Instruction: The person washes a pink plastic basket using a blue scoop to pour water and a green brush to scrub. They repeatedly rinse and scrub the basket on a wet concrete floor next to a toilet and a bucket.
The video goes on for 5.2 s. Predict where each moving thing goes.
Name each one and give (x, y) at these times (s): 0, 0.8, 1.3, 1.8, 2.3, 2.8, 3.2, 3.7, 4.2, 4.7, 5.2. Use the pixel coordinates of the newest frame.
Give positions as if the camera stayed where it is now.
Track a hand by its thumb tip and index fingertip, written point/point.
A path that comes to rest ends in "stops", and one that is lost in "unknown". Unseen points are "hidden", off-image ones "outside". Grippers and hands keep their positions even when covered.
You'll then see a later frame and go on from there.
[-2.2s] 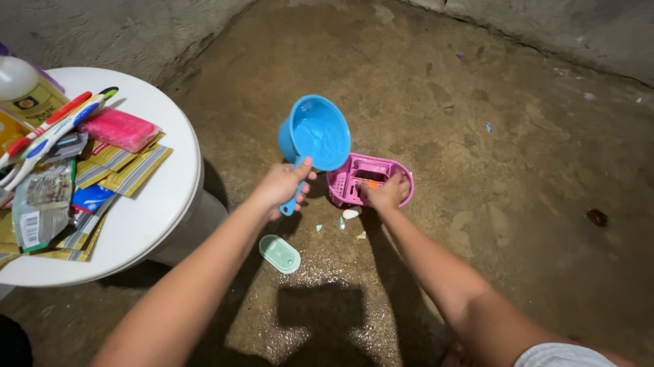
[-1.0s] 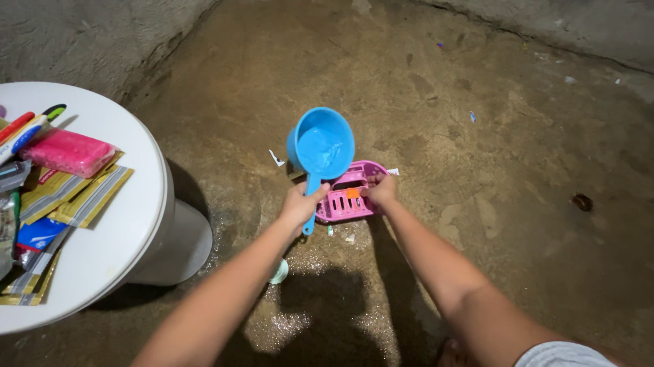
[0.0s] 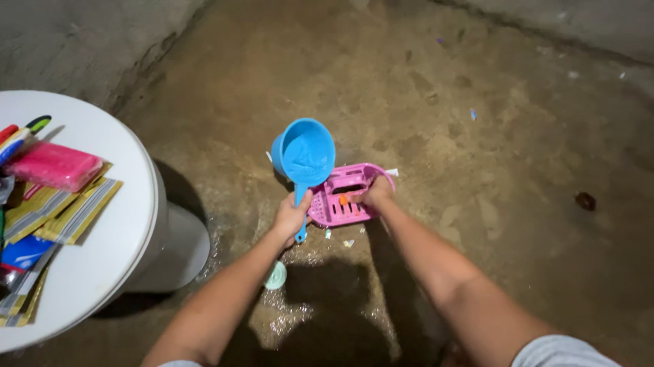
blue plastic scoop: (304, 155) (317, 158) (287, 155) (302, 160) (291, 132) (287, 94) (271, 99) (273, 126) (278, 128) (314, 107) outside
pink plastic basket: (347, 195) (347, 199) (347, 201) (343, 202) (335, 173) (321, 169) (319, 158) (316, 168) (323, 188) stops
small orange soap piece: (343, 200) (339, 209) (307, 228) (270, 250) (270, 250) (270, 250) (270, 250) (270, 250) (270, 250) (270, 250) hidden
left hand: (311, 195)/(313, 196) (302, 196)/(301, 205) (286, 187)/(291, 200) (296, 199)/(295, 208) (294, 178)/(289, 183) (283, 170)/(268, 134) (272, 171)/(255, 137) (280, 176)/(269, 151) (283, 169)/(284, 163) (304, 143)/(311, 151) (356, 27)/(364, 49)
right hand: (349, 199)/(361, 185) (336, 218)/(341, 202) (320, 211)/(327, 209) (334, 202)/(330, 179) (328, 163)/(332, 155) (325, 154)/(326, 145) (328, 148)/(331, 144) (327, 159)/(329, 159) (341, 157)/(343, 155) (363, 105)/(358, 108) outside

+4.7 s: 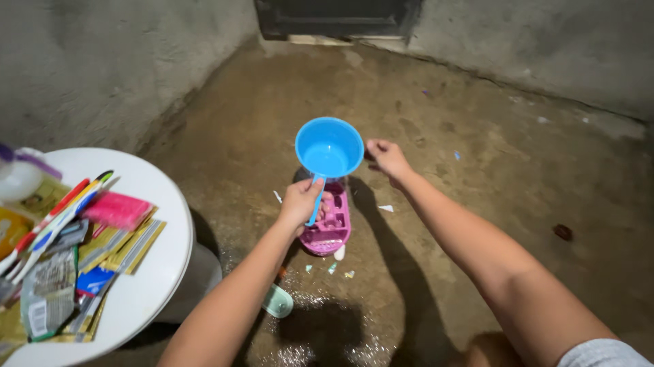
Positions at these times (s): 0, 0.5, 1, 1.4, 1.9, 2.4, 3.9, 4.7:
blue plastic scoop: (329, 149) (386, 67) outside outside hidden hidden hidden hidden
left hand: (321, 179)/(326, 186) (371, 101)/(375, 112) (521, 2)/(510, 50) outside unknown
right hand: (369, 145)/(365, 147) (440, 75)/(434, 69) outside outside unknown

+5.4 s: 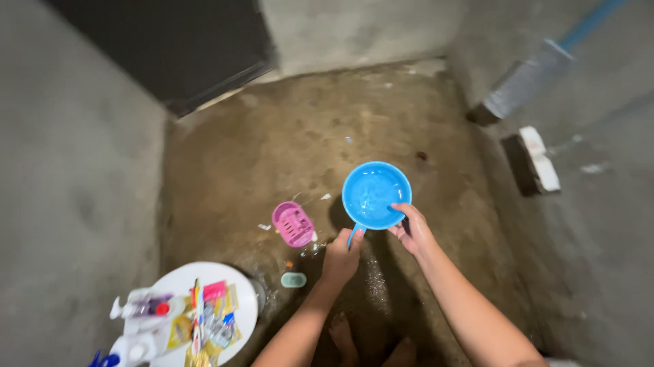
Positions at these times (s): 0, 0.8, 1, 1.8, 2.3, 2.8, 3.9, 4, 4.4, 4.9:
blue plastic scoop: (376, 196) (274, 208) (269, 220) (265, 229) (272, 232) (285, 229) (302, 205) (301, 205) (295, 224) (293, 225)
pink plastic basket: (293, 224) (293, 224) (293, 224) (293, 224) (293, 224) (293, 224) (289, 240) (287, 243) (291, 252) (295, 251)
left hand: (361, 231)/(356, 240) (290, 233)/(295, 244) (285, 244)/(289, 255) (278, 256)/(277, 264) (286, 250)/(281, 256) (281, 249)/(295, 247) (299, 233)/(292, 239) (295, 234)/(291, 239) (288, 242)/(287, 245) (289, 241)/(289, 241)
right hand: (396, 206)/(394, 202) (296, 200)/(295, 199) (288, 209)/(287, 210) (293, 215)/(287, 218) (281, 230)/(277, 231) (296, 222)/(290, 218) (313, 200)/(309, 196) (312, 200)/(309, 196) (304, 217)/(298, 211) (302, 218)/(296, 213)

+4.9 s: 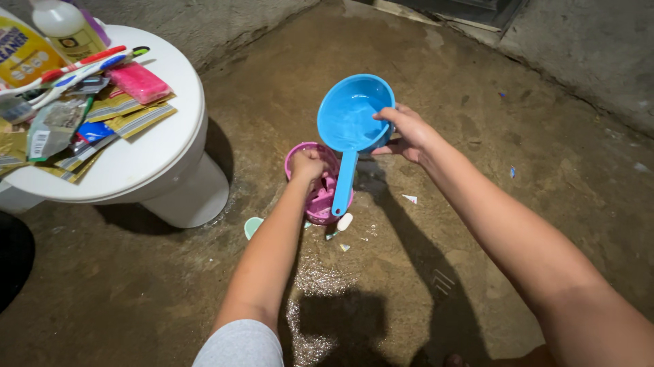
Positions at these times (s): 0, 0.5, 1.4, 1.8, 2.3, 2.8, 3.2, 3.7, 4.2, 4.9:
blue plastic scoop: (356, 116) (360, 114) (361, 114) (361, 115) (371, 112) (374, 111) (357, 99) (265, 108) (141, 120) (58, 198)
pink plastic basket: (319, 183) (320, 183) (309, 175) (320, 177) (328, 166) (338, 177) (329, 178) stops
left hand: (325, 164)/(324, 163) (330, 173)/(324, 172) (327, 163)/(323, 162) (331, 164)/(330, 160) (335, 155)/(320, 142) (344, 154)/(342, 153) (311, 99)/(323, 115) (241, 128)/(243, 126) (104, 143)/(127, 145) (38, 262)/(57, 235)
right hand: (378, 115)/(376, 108) (381, 114)/(381, 111) (381, 114)/(380, 106) (380, 114)/(379, 104) (392, 112)/(392, 111) (397, 112)/(395, 110) (379, 102)/(377, 100) (290, 103)/(291, 100) (176, 101)/(185, 106) (115, 175)/(129, 167)

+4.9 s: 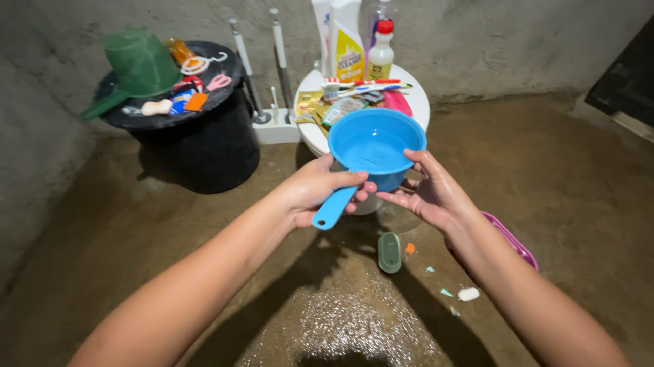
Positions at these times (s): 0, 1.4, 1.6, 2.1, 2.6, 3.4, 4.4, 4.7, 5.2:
blue plastic scoop: (377, 148) (234, 89) (232, 89) (276, 113) (287, 180) (280, 196) (275, 199) stops
mint green scrub brush: (389, 252) (389, 252) (389, 252) (389, 252) (389, 252) (389, 252) (389, 252) (389, 252) (406, 264)
dark green plastic scoop: (140, 64) (148, 41) (121, 3) (244, 111) (283, 224) (285, 230) stops
left hand: (364, 172)/(364, 165) (116, 81)/(114, 78) (109, 71)/(99, 63) (216, 170)/(210, 154) (248, 239)/(241, 245) (245, 199)/(253, 207) (261, 196)/(253, 185) (337, 198)/(336, 184) (413, 258)/(405, 254)
right hand: (411, 152)/(403, 152) (254, 91)/(263, 99) (255, 89)/(264, 95) (302, 118)/(308, 116) (304, 188)/(307, 185) (296, 205)/(295, 206) (310, 213)/(323, 190) (354, 208)/(359, 186) (500, 272)/(512, 258)

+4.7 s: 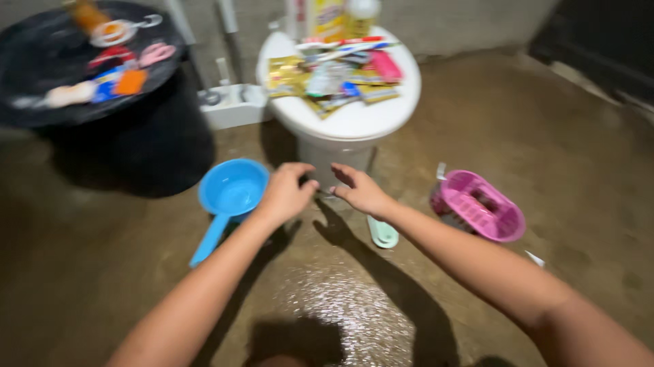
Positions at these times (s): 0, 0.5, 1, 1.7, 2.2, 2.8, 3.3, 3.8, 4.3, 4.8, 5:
pink plastic basket: (478, 207) (490, 209) (470, 214) (446, 216) (453, 212) (449, 213) (447, 210) (444, 214) (442, 228) stops
mint green scrub brush: (382, 230) (386, 234) (393, 209) (433, 200) (435, 189) (428, 189) (427, 186) (437, 209) (443, 242) (426, 222) (425, 229)
left hand: (314, 183)/(310, 168) (391, 227)/(382, 224) (398, 211)/(380, 196) (444, 208)/(415, 195) (447, 197)/(417, 186) (442, 193)/(410, 181) (433, 203)/(416, 184) (430, 223)/(427, 202) (431, 238)/(449, 239) (423, 216)/(426, 214) (422, 222)/(425, 221)
right hand: (333, 191)/(333, 166) (477, 225)/(484, 209) (444, 250)/(445, 241) (449, 218)/(450, 210) (450, 217)/(450, 207) (444, 215)/(447, 205) (448, 216)/(450, 206) (448, 216)/(449, 207) (449, 227)/(442, 216) stops

